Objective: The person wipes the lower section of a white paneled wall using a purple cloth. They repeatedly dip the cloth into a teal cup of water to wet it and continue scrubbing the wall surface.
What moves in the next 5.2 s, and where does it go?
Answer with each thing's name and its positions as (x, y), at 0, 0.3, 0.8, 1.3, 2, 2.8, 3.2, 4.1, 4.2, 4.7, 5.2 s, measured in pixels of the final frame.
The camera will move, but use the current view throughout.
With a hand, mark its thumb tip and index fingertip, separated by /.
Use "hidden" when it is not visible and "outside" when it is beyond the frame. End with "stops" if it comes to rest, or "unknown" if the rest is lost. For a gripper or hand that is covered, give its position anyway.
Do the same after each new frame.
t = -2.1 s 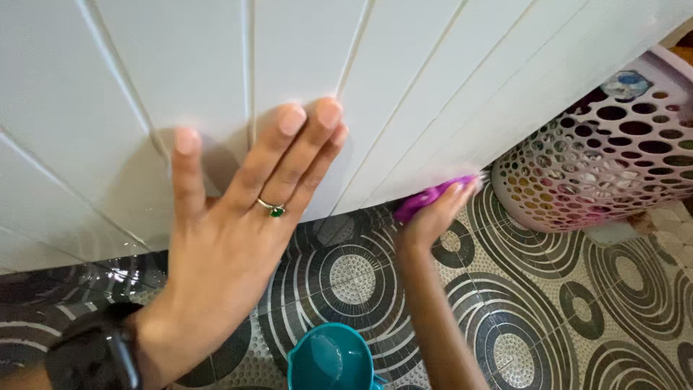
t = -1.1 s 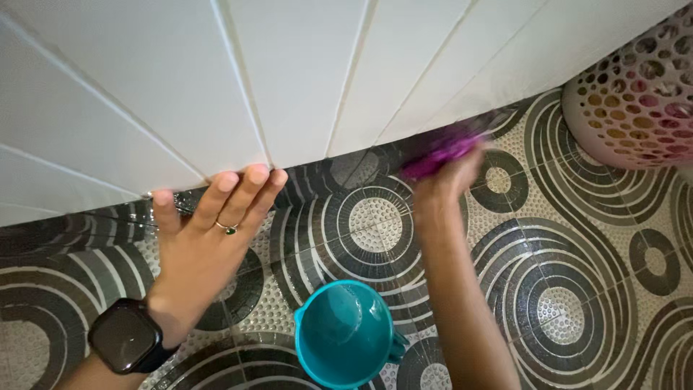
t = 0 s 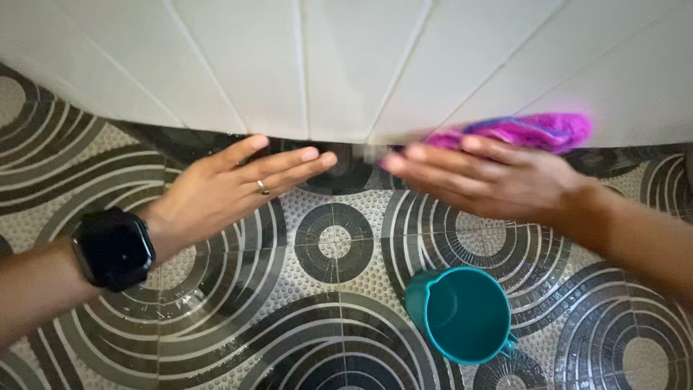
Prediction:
purple cloth: (514, 133) (408, 173) (345, 169) (251, 168) (427, 169) (592, 117) (627, 80) outside (668, 23) (633, 59) outside
left hand: (255, 175)/(319, 172) (232, 180)/(297, 191) (244, 232)/(290, 257) (256, 281)/(288, 317) (308, 232)/(364, 276) (331, 163)/(392, 163) (310, 120)/(364, 61) (307, 124)/(336, 68) (306, 123)/(335, 67) (302, 127)/(333, 70) (297, 129)/(327, 67)
right hand: (439, 178)/(387, 186) (390, 200)/(346, 195) (335, 187)/(279, 189) (241, 197)/(197, 180) (428, 179)/(366, 192) (514, 164)/(459, 162) (506, 144)/(495, 124) (579, 23)/outside (494, 74)/(482, 27) (481, 86)/(451, 57) (537, 84)/(520, 60)

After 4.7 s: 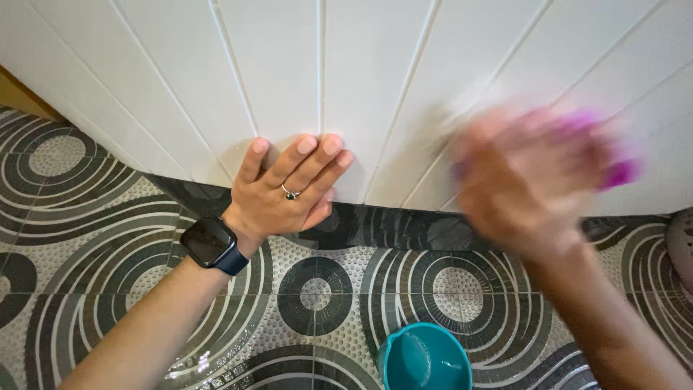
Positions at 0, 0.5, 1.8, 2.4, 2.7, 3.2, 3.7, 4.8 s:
purple cloth: (558, 152) (625, 133) (560, 136) (529, 150) (487, 224) (423, 355) (424, 336) (431, 377)
left hand: (324, 186)/(349, 149) (321, 188)/(344, 147) (325, 185)/(353, 153) (324, 188)/(352, 156) (327, 185)/(362, 148) (328, 184)/(356, 149) (334, 197)/(352, 157) (337, 194)/(357, 150)
right hand: (459, 161)/(430, 146) (505, 159)/(482, 148) (464, 184)/(449, 164) (453, 188)/(454, 144) (436, 247)/(405, 235) (441, 389)/(410, 354) (425, 360)/(402, 352) (433, 384)/(415, 361)

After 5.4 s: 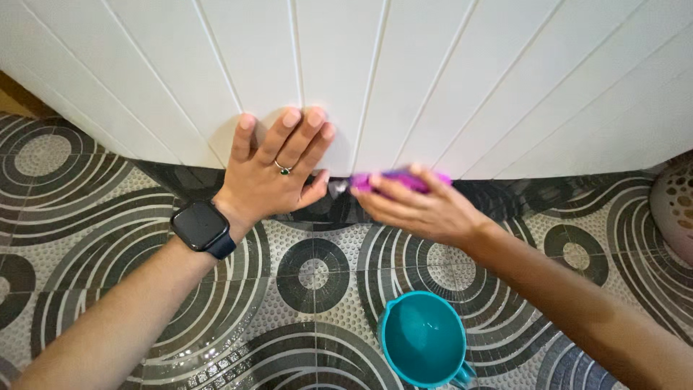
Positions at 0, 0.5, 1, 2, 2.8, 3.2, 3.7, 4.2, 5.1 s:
purple cloth: (401, 181) (430, 179) (455, 167) (544, 138) (507, 102) (458, 67) (312, 155) (393, 89) (147, 127)
left hand: (320, 171)/(328, 126) (319, 171)/(333, 123) (312, 174)/(327, 126) (312, 174)/(329, 125) (326, 173)/(340, 128) (321, 177)/(335, 128) (312, 205)/(322, 163) (355, 179)/(404, 199) (124, 172)/(153, 166)
right hand: (407, 192)/(364, 189) (451, 168)/(413, 174) (474, 162)/(444, 162) (498, 174)/(471, 173) (447, 156)/(441, 129) (427, 114)/(387, 95) (302, 207)/(282, 175) (373, 155)/(377, 131) (150, 167)/(68, 138)

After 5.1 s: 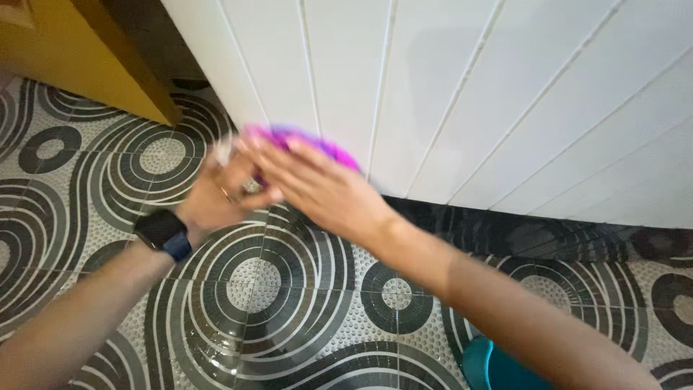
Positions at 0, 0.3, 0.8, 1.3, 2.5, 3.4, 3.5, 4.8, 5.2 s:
purple cloth: (303, 149) (420, 211) (525, 229) (564, 223) (677, 212) outside (646, 275) (548, 269) (557, 268)
left hand: (258, 181)/(288, 181) (347, 234)/(387, 233) (443, 250)/(489, 244) (484, 268)/(540, 261) (518, 218)/(584, 184) (528, 200)/(608, 185) (526, 200)/(609, 185) (540, 215)/(571, 167) (535, 197)/(601, 170)
right hand: (294, 183)/(250, 153) (431, 242)/(386, 224) (520, 271)/(488, 247) (550, 260)/(536, 234) (609, 229)/(614, 209) outside outside/(686, 263) (584, 244)/(558, 226) (588, 254)/(553, 239)

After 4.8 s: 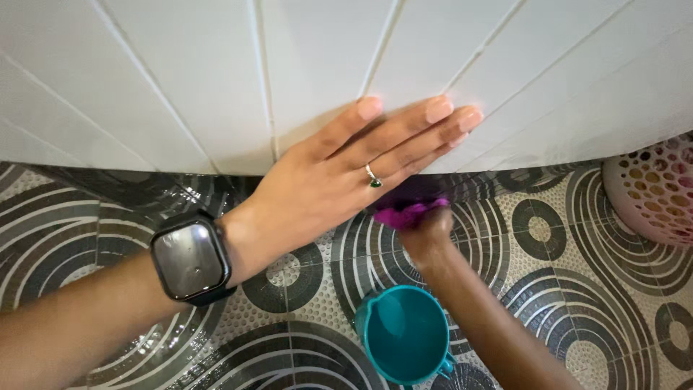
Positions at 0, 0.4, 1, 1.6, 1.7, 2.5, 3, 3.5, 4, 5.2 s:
purple cloth: (409, 213) (409, 216) (455, 157) (577, 0) (405, 22) (373, 140) (388, 62) (354, 107) (324, 99) (467, 35)
left hand: (381, 167)/(396, 111) (360, 151)/(416, 112) (190, 41)/outside (253, 78)/outside (279, 94)/outside (344, 176)/(397, 189) (320, 133)/(374, 147) (320, 164)/(358, 168) (286, 137)/(337, 162) (375, 121)/(443, 94)
right hand: (436, 185)/(414, 170) (433, 198)/(405, 187) unknown

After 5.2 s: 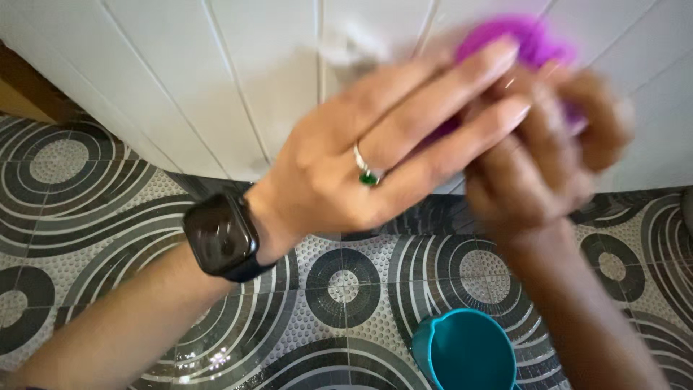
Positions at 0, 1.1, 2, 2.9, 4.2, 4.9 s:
purple cloth: (504, 70) (474, 54) (514, 36) (428, 82) (354, 114) (437, 110)
left hand: (421, 145)/(481, 123) (413, 129)/(460, 70) (463, 117)/(516, 62) (391, 135)/(413, 76) (327, 150)/(326, 102) (412, 169)/(443, 139)
right hand: (459, 127)/(481, 108) (430, 110)/(460, 78) (472, 108)/(509, 71) (382, 124)/(405, 94) (337, 162)/(340, 128) (411, 160)/(421, 130)

